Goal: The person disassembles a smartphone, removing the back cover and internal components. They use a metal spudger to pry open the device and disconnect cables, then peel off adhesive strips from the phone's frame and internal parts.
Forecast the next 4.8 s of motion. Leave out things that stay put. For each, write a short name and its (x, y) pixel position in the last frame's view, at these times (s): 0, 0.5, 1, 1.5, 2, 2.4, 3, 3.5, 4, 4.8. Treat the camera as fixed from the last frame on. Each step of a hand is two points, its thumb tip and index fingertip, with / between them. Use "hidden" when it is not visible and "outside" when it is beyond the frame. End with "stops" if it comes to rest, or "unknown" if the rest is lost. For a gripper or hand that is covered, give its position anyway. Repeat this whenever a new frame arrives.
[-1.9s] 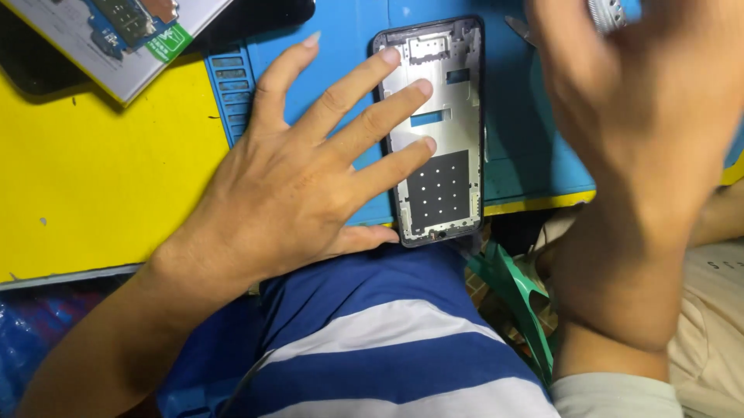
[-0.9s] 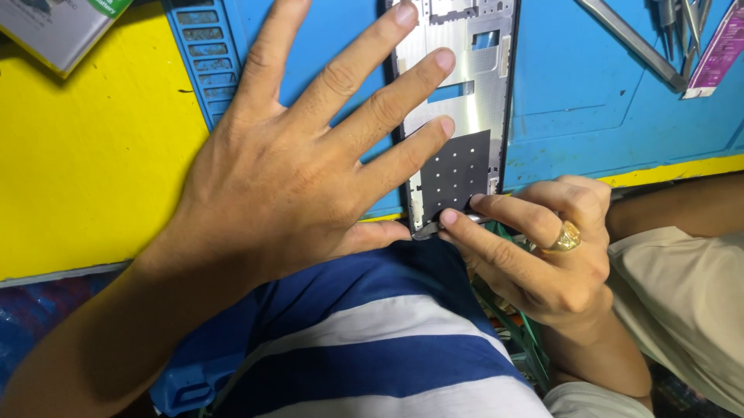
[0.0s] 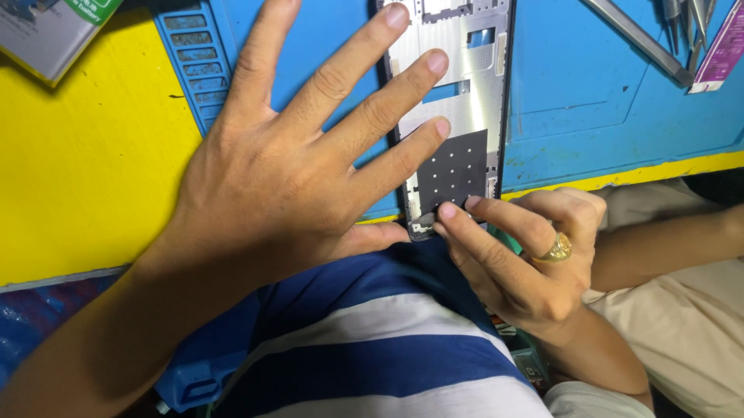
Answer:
smartphone frame with metal plate: (450, 110) (451, 110) (452, 105) (455, 111) (456, 102) (454, 111) (451, 103) (450, 95) (451, 93) (466, 110)
thin metal blade tool: (463, 212) (462, 195) (464, 201) (466, 165) (467, 132) (476, 104) (457, 80) (463, 61) outside (659, 29)
left hand: (404, 235)/(434, 126) (403, 231)/(440, 122) (412, 241)/(468, 86) (405, 242)/(471, 73) (405, 244)/(470, 71) (398, 246)/(470, 73) (420, 216)/(442, 176) (426, 206)/(442, 169) (420, 204)/(442, 165) (457, 184)/(507, 143)
right hand: (453, 230)/(447, 210) (446, 205)/(445, 193) (442, 200)/(446, 191) (443, 180)/(446, 165) (443, 149)/(447, 129) (445, 117)/(447, 97) (439, 97)/(441, 75) (435, 73)/(440, 42) (438, 14)/outside (629, 30)/(638, 6)

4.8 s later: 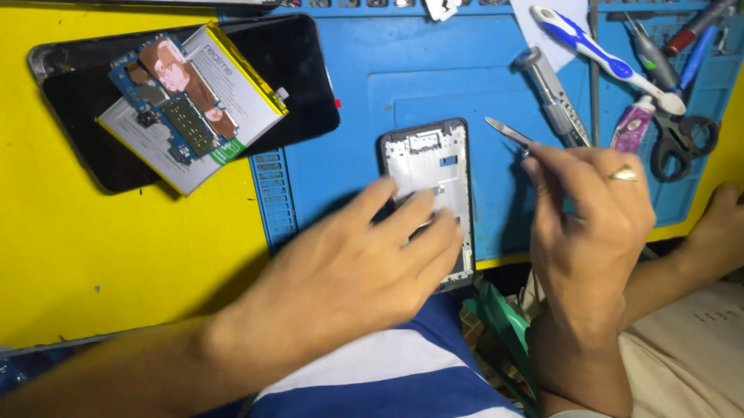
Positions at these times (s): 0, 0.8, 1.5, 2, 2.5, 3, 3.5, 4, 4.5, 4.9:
smartphone frame with metal plate: (432, 203) (472, 211) (447, 207) (442, 204) (443, 204) (447, 204) (446, 204) stops
thin metal blade tool: (546, 156) (574, 190) (408, 197) (403, 199) (404, 201) (407, 211) (407, 235) (410, 246) stops
left hand: (429, 251)/(460, 224) (442, 251)/(462, 166) (381, 268)/(363, 180) (378, 265)/(361, 181) (379, 265)/(362, 182) (381, 264)/(364, 182) (380, 263)/(364, 183) (382, 262)/(363, 183) (384, 230)/(364, 185) (386, 230)/(366, 188)
right hand: (531, 155)/(532, 143) (577, 188)/(569, 181) (399, 202)/(399, 190) (395, 207)/(395, 192) (395, 210)/(394, 199) (395, 220)/(395, 207) (401, 242)/(396, 229) (404, 254)/(397, 242) stops

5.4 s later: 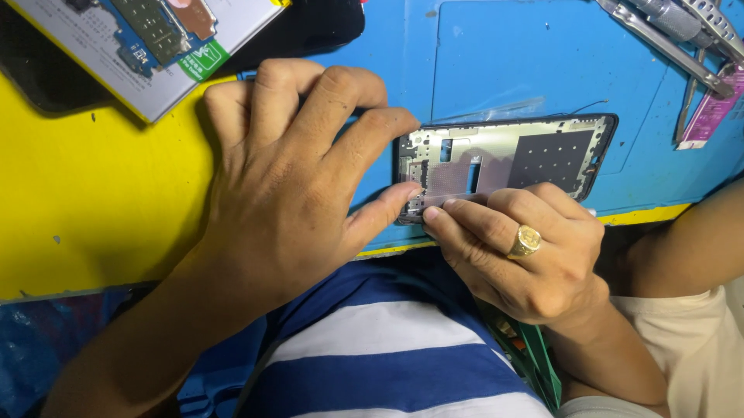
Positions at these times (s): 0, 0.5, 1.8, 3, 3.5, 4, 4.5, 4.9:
smartphone frame with metal plate: (502, 167) (504, 167) (514, 178) (470, 192) (461, 180) (461, 173) stops
thin metal blade tool: (446, 212) (450, 213) (598, 192) (536, 201) (475, 109) (472, 95) (469, 101) (471, 103)
left hand: (420, 188)/(403, 132) (420, 189)/(404, 132) (463, 196)/(452, 126) (420, 203)/(418, 177) (451, 285)/(438, 193) (447, 259)/(437, 187) stops
right hand: (440, 221)/(431, 215) (441, 219)/(435, 209) (577, 184)/(588, 186) (523, 200)/(530, 193) (469, 116)/(471, 97) (470, 105)/(467, 84) (463, 111)/(461, 93) (458, 121)/(460, 99)

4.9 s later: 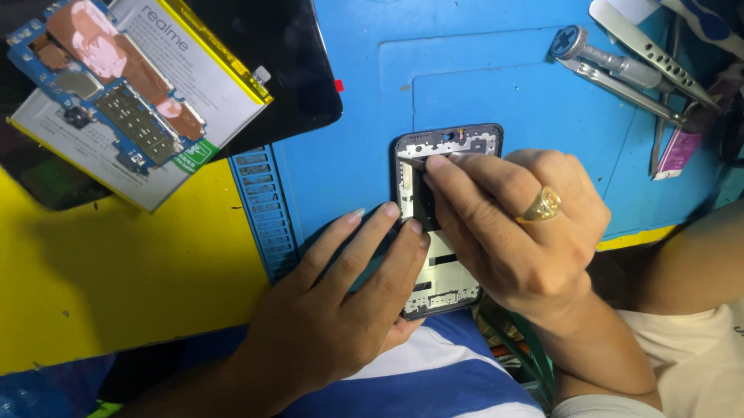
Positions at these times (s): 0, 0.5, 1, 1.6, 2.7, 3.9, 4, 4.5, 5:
smartphone frame with metal plate: (444, 221) (444, 222) (452, 227) (456, 231) (451, 226) (457, 225) stops
thin metal blade tool: (444, 167) (448, 206) (454, 219) (455, 224) (453, 244) (459, 278) (461, 299) (462, 308) (489, 321)
left hand: (432, 299)/(420, 239) (439, 309)/(420, 240) (463, 327)/(436, 261) (431, 245)/(426, 179) (394, 258)/(425, 193) (396, 273)/(426, 195) (396, 268)/(426, 193) (397, 280)/(427, 197) (403, 270)/(428, 193)
right hand: (434, 182)/(434, 164) (427, 219)/(431, 195) (441, 236)/(440, 215) (440, 233)/(441, 216) (433, 251)/(437, 240) (453, 305)/(445, 282) (451, 317)/(444, 295) (457, 330)/(446, 309) (454, 334)/(448, 326)

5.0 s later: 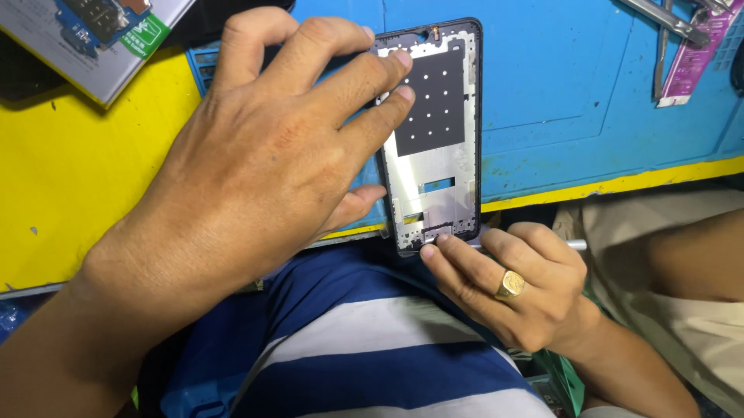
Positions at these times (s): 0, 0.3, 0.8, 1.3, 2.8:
smartphone frame with metal plate: (430, 137) (430, 137) (430, 140) (449, 165) (477, 118)
thin metal blade tool: (471, 245) (442, 222) (437, 172) (599, 138) (424, 172)
left hand: (378, 188)/(398, 90) (376, 187)/(399, 91) (378, 202)/(438, 24) (459, 135)/(502, 103) (373, 153)/(387, 122)
right hand: (434, 261)/(427, 251) (431, 238)/(423, 218) (416, 180)/(418, 162) (594, 126)/(598, 121) (418, 181)/(411, 166)

